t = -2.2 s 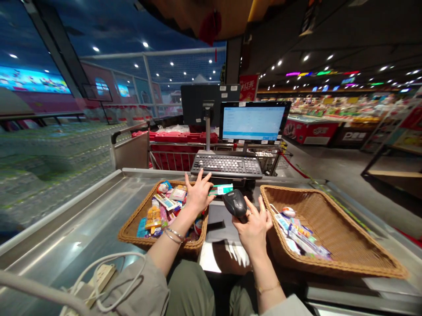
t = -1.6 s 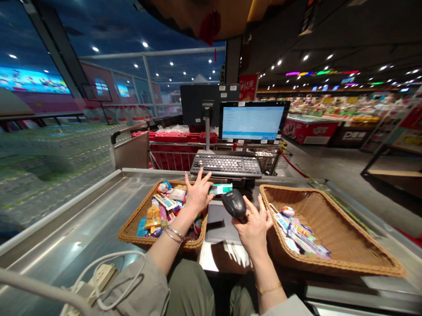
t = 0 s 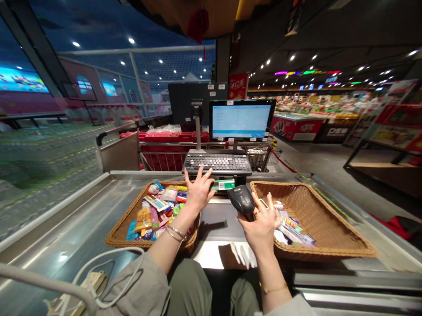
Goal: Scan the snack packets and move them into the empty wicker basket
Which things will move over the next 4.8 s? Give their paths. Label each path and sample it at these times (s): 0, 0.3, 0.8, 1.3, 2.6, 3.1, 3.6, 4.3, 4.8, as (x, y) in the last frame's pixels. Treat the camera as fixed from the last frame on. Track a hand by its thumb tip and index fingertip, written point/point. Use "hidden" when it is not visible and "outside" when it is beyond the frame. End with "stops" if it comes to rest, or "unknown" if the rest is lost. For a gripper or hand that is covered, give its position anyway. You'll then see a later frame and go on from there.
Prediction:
black handheld barcode scanner: (242, 200) (258, 200) (282, 202) (306, 207) (304, 207) (259, 197) (232, 196) (221, 197) (222, 197)
green and white snack packet: (224, 184) (234, 186) (249, 190) (264, 201) (277, 220) stops
left hand: (215, 190)/(216, 183) (224, 190)/(226, 182) (239, 192)/(241, 185) (253, 195)/(256, 192) (252, 205)/(248, 186) (220, 203)/(215, 185) (186, 203)/(185, 189) (160, 212)/(165, 202) (159, 209)/(164, 208)
right hand: (242, 211)/(243, 206) (255, 210)/(259, 205) (275, 209)/(281, 210) (296, 213)/(302, 217) (293, 212)/(302, 215) (253, 208)/(259, 205) (229, 207)/(233, 203) (218, 206)/(222, 204) (219, 207)/(223, 203)

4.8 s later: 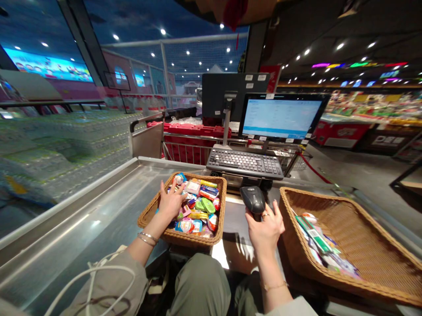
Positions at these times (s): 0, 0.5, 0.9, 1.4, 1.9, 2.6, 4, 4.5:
black handheld barcode scanner: (253, 199) (254, 200) (257, 200) (255, 200) (257, 200) (259, 201) (266, 203) (269, 204)
long yellow and white snack packet: hidden (195, 187) (204, 194) (198, 203) (199, 203) (199, 203) (223, 187) (234, 187)
left hand: (183, 199)/(187, 199) (202, 199)/(202, 202) (205, 203)/(209, 195) (190, 205)/(193, 193) (189, 203)/(192, 197) (189, 204)/(193, 195) (213, 190)/(214, 183) (227, 191)/(227, 185)
right hand: (249, 209)/(253, 206) (251, 209)/(254, 207) (253, 209)/(257, 208) (252, 209)/(255, 207) (253, 210)/(256, 208) (255, 210)/(258, 208) (263, 214)/(267, 211) (266, 214)/(271, 211)

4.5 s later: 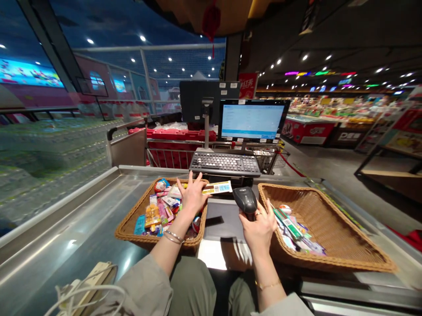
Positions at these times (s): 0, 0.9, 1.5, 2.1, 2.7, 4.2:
black handheld barcode scanner: (245, 200) (239, 202) (239, 203) (246, 203) (274, 204) (335, 220)
long yellow and white snack packet: (216, 188) (224, 186) (224, 187) (227, 187) (241, 189) (286, 216)
left hand: (208, 192)/(208, 186) (215, 191)/(215, 185) (216, 191)/(216, 184) (218, 192)/(218, 185) (232, 194)/(231, 185) (276, 202)/(281, 184)
right hand: (242, 210)/(247, 206) (239, 214)/(241, 210) (239, 216)/(240, 211) (247, 216)/(248, 211) (270, 215)/(276, 209) (320, 225)/(332, 229)

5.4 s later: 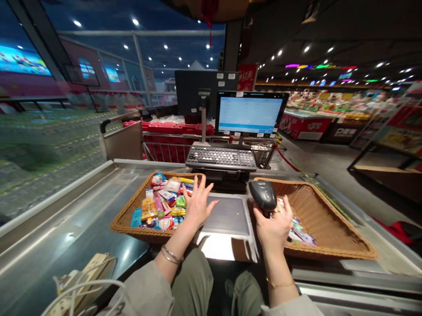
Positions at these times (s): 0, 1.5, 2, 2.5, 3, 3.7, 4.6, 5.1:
black handheld barcode scanner: (262, 195) (211, 185) (211, 185) (213, 186) (218, 186) (221, 186) (219, 188) (218, 189)
pink candy tube with green end: (159, 205) (159, 205) (159, 205) (170, 199) (184, 189) (192, 182) (197, 179) (198, 179)
left hand: (216, 200)/(213, 185) (154, 202)/(162, 197) (155, 205)/(162, 203) (167, 200)/(167, 197) (179, 193)/(178, 190) (187, 186)/(186, 185) (194, 184)/(192, 184) (196, 183)/(194, 184)
right hand: (256, 204)/(262, 203) (209, 195)/(212, 192) (210, 195)/(213, 191) (211, 195)/(214, 192) (216, 195)/(219, 192) (219, 196)/(222, 193) (219, 197)/(222, 195) (218, 198)/(220, 196)

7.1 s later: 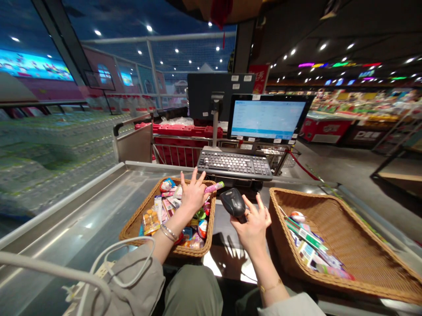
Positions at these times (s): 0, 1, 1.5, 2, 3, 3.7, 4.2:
black handheld barcode scanner: (233, 202) (267, 205) (297, 211) (330, 221) (356, 231) (298, 212) (264, 206)
pink candy tube with green end: (213, 188) (236, 190) (254, 199) (274, 210) (305, 245) stops
left hand: (209, 191)/(207, 191) (228, 193)/(227, 191) (245, 196)/(245, 194) (268, 202)/(267, 201) (272, 215)/(281, 201) (231, 215)/(236, 197) (200, 211)/(205, 196)
right hand: (234, 214)/(236, 210) (266, 217)/(269, 211) (290, 219)/(294, 219) (318, 228)/(323, 231) (341, 235)/(345, 241) (288, 222)/(295, 222) (258, 216)/(263, 214)

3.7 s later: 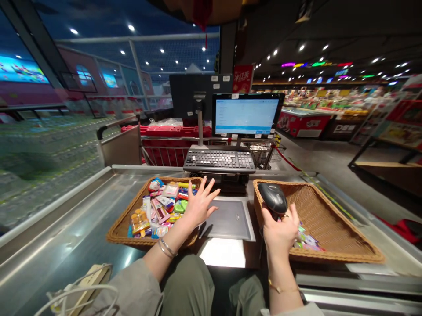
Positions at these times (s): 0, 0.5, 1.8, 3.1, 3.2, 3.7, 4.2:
black handheld barcode scanner: (272, 197) (244, 195) (231, 197) stops
orange snack packet: (139, 220) (139, 220) (139, 220) (156, 204) (160, 201) (183, 192) (196, 191)
left hand: (217, 207)/(220, 190) (187, 207)/(191, 191) (131, 227)/(148, 207) (153, 212)/(154, 197) (158, 210)/(157, 195) (178, 201)/(178, 187) (191, 197)/(192, 184)
right hand: (264, 207)/(271, 207) (238, 205)/(244, 203) (225, 206)/(231, 207) (229, 206)/(234, 206) (229, 206)/(235, 205) (229, 207)/(233, 203) (231, 209)/(234, 207)

